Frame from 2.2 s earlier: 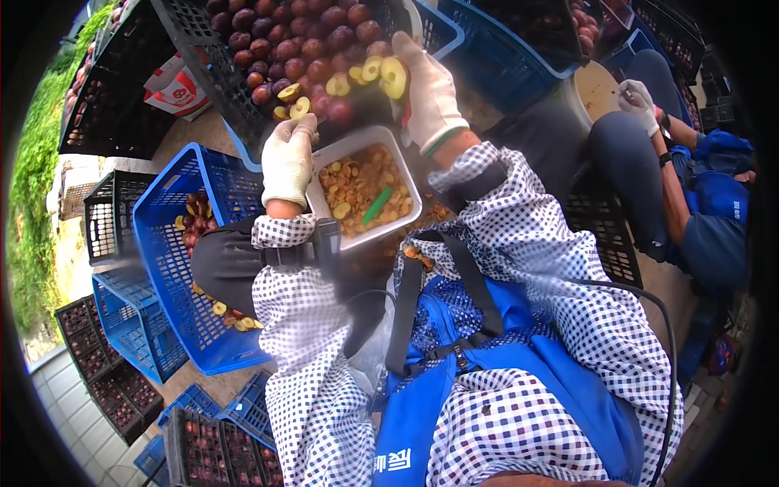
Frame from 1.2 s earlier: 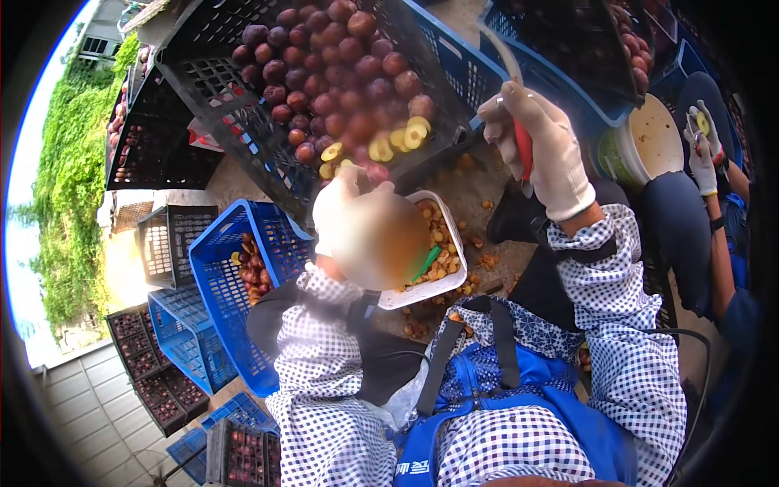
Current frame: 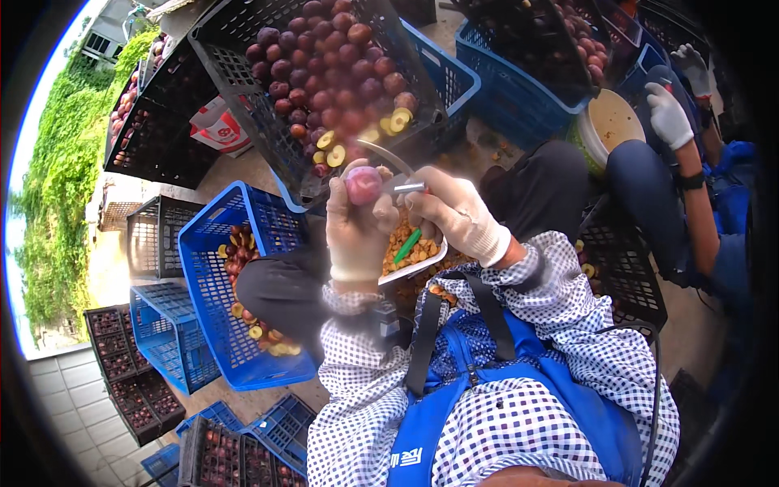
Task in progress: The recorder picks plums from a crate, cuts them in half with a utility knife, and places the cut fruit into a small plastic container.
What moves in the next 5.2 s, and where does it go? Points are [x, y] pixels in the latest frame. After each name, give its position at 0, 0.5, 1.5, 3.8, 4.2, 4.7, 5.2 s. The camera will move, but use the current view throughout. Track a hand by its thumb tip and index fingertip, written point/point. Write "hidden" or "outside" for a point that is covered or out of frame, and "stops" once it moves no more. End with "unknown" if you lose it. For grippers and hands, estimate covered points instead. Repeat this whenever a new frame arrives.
red-handled curved knife: [411, 186] [400, 215] [398, 228] [402, 201] [411, 117] [452, 114] [442, 130]
pinkish-red plum: [363, 185] [386, 220] [360, 224] [387, 240] [210, 286] hidden hidden
left hand: [329, 181]/[362, 158] [363, 203]/[388, 200] [327, 228]/[368, 196] [371, 234]/[393, 215] [201, 276]/[196, 269] [303, 264]/[296, 254] [398, 262]/[395, 257]
right hand: [415, 194]/[408, 193] [398, 231]/[416, 220] [396, 242]/[404, 228] [395, 222]/[383, 212] [399, 150]/[390, 141] [445, 135]/[437, 138] [434, 149]/[434, 154]

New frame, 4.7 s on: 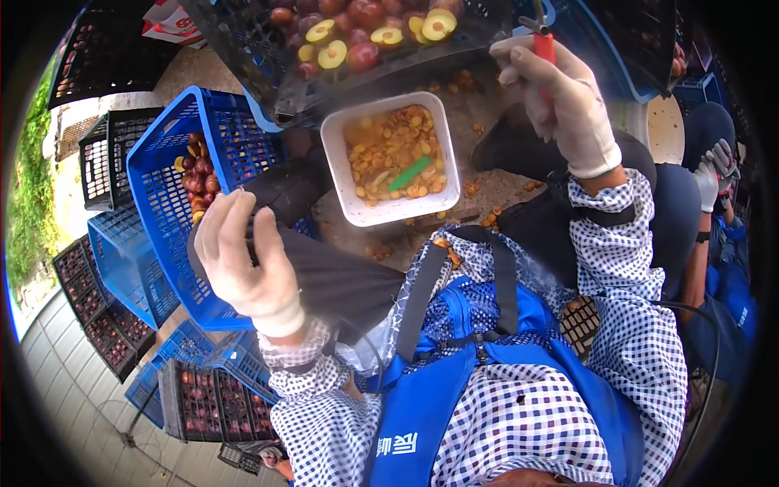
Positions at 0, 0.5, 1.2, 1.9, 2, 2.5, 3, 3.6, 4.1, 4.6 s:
red-handled curved knife: [542, 30] [518, 44] [602, 23] [543, 23] [545, 23] [422, 121] [435, 158] [430, 182] [430, 154] [460, 168]
purple-red plum: hidden hidden hidden outside outside [410, 142] [390, 172] [411, 183] [404, 170] [369, 159]
left hand: [275, 207]/[264, 192] [390, 183]/[386, 175] [171, 133]/[150, 90] outside outside [402, 134]/[409, 119] [328, 150]/[403, 134] [386, 151]/[418, 163] [383, 149]/[411, 146] [306, 169]/[387, 127]
right hand: [529, 54]/[504, 51] [504, 67]/[492, 70] [589, 33]/[560, 28] [544, 46]/[516, 43] [541, 43]/[513, 36] [444, 134]/[448, 116] [458, 184]/[451, 172] [432, 209]/[439, 191] [428, 180]/[435, 178] [468, 192]/[467, 176]

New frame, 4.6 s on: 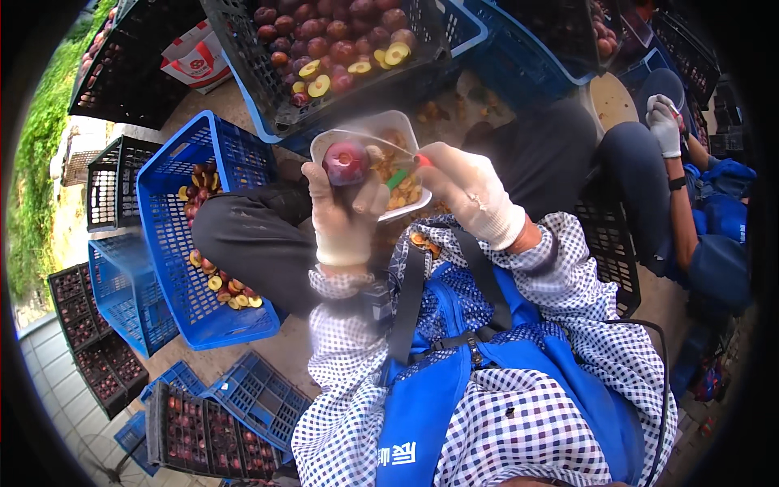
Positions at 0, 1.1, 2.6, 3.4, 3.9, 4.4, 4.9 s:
red-handled curved knife: [413, 157] [398, 176] [410, 161] [369, 93] [344, 128] [445, 65] [391, 81]
purple-red plum: [346, 162] [370, 167] [357, 174] [356, 147] [356, 148] [357, 149] hidden
left hand: [297, 168]/[359, 140] [326, 168]/[374, 146] [375, 205]/[365, 160] [366, 154]/[351, 109] [329, 136]/[363, 129] [331, 127]/[364, 129] [343, 69]/[327, 62]
right hand: [420, 173]/[420, 165] [403, 198]/[406, 183] [432, 204]/[416, 178] [353, 121]/[356, 129] [346, 123]/[363, 122] [421, 59]/[406, 76] [380, 91]/[384, 106]

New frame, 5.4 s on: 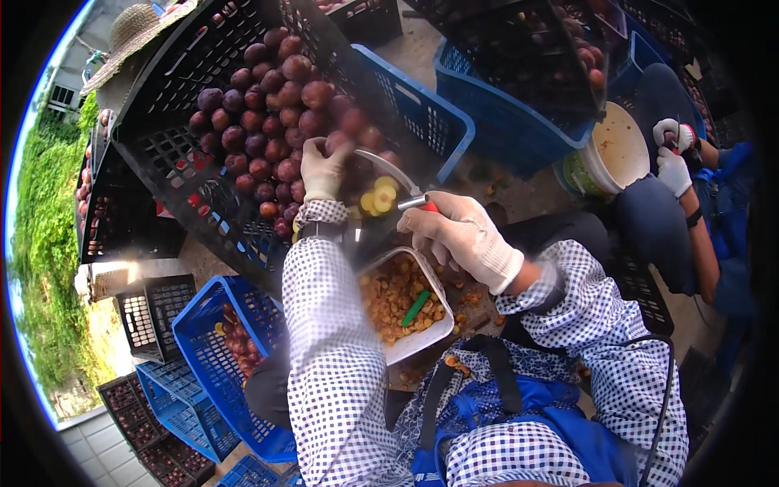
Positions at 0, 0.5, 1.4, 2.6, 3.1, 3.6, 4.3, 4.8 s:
red-handled curved knife: [416, 200] [403, 273] [401, 305] [463, 345] [406, 336] [403, 330] [417, 317] [421, 311]
large red plum: [337, 144] [365, 282] [368, 325] [344, 302] [357, 320] [370, 335] [392, 341] [393, 333]
left hand: [349, 144]/[330, 139] [326, 281]/[367, 246] [337, 323]/[370, 304] [312, 310]/[348, 287] [318, 334]/[364, 293] [343, 359]/[363, 306] [413, 348]/[388, 309] [425, 348]/[389, 313]
right hand: [416, 213]/[408, 221] [412, 295]/[409, 291] [406, 326]/[404, 309] [465, 370]/[445, 365] [410, 360]/[416, 336] [400, 351]/[406, 327] [419, 350]/[402, 329] [438, 351]/[416, 327]

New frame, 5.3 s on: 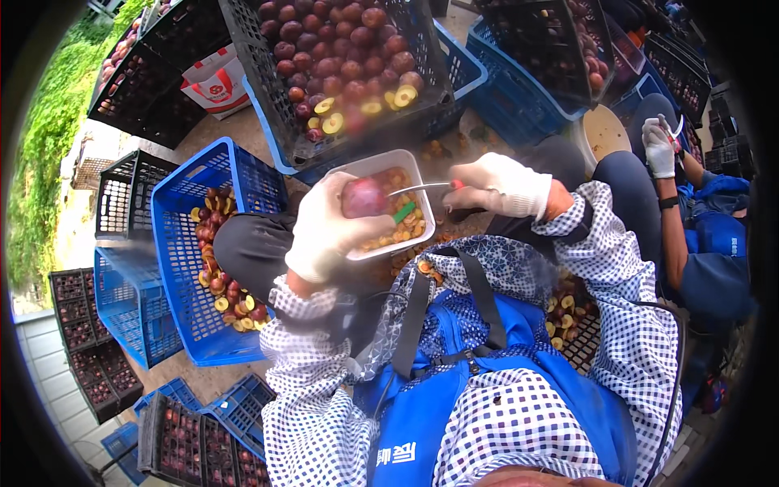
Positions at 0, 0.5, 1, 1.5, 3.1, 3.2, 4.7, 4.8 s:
red-handled curved knife: [448, 184] [407, 106] [417, 122] [405, 130] [395, 130] [402, 131] [457, 86] [472, 79]
large red plum: [364, 198] [390, 161] [408, 175] hidden hidden hidden [323, 107] [323, 106]
left hand: [384, 220]/[368, 184] [384, 180]/[386, 115] [426, 180]/[405, 154] [390, 157]/[400, 147] [371, 142]/[398, 147] [380, 138]/[408, 143] [338, 111]/[326, 103] [335, 111]/[324, 103]
right hand: [462, 207]/[458, 193] [399, 120]/[386, 123] [407, 128]/[397, 148] [388, 139]/[391, 147] [378, 147]/[395, 145] [381, 142]/[396, 146] [442, 91]/[435, 101] [458, 83]/[452, 96]

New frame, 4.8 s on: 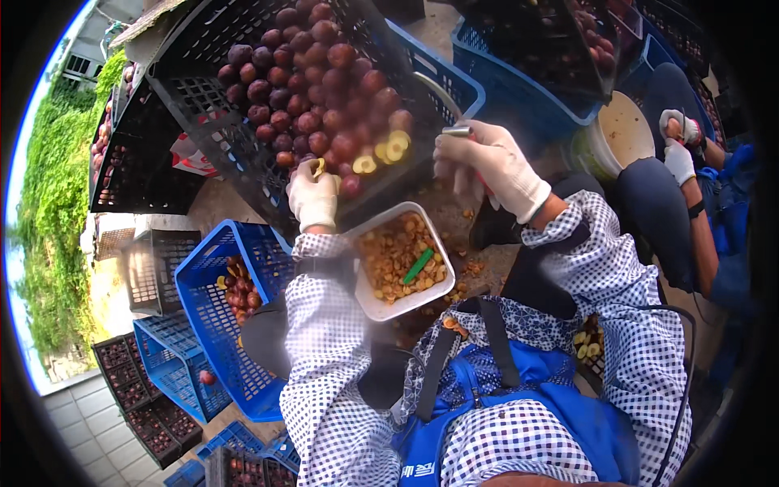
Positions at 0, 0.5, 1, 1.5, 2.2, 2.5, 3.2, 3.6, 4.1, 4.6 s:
red-handled curved knife: [459, 129] [470, 124] [411, 224] [443, 234] [484, 192] [462, 220] [423, 275] [417, 273] [400, 280] [408, 260]
dark purple plum: hidden hidden [380, 229] [461, 327] [317, 417] [319, 354] [404, 282] [403, 282] [394, 284] [395, 276]
left hand: [328, 170]/[316, 162] [380, 134]/[362, 126] [341, 206]/[387, 211] [468, 321]/[473, 307] [292, 419]/[306, 403] [292, 365]/[309, 329] [357, 276]/[408, 249] [372, 261]/[407, 263] [366, 266]/[396, 264] [380, 274]/[397, 263]
right hand: [443, 141]/[441, 151] [457, 132]/[453, 147] [403, 242]/[391, 215] [445, 244]/[444, 232] [468, 183]/[467, 195] [457, 229]/[441, 229] [425, 293]/[442, 278] [418, 293]/[431, 277] [419, 290]/[424, 280] [417, 276]/[423, 263]

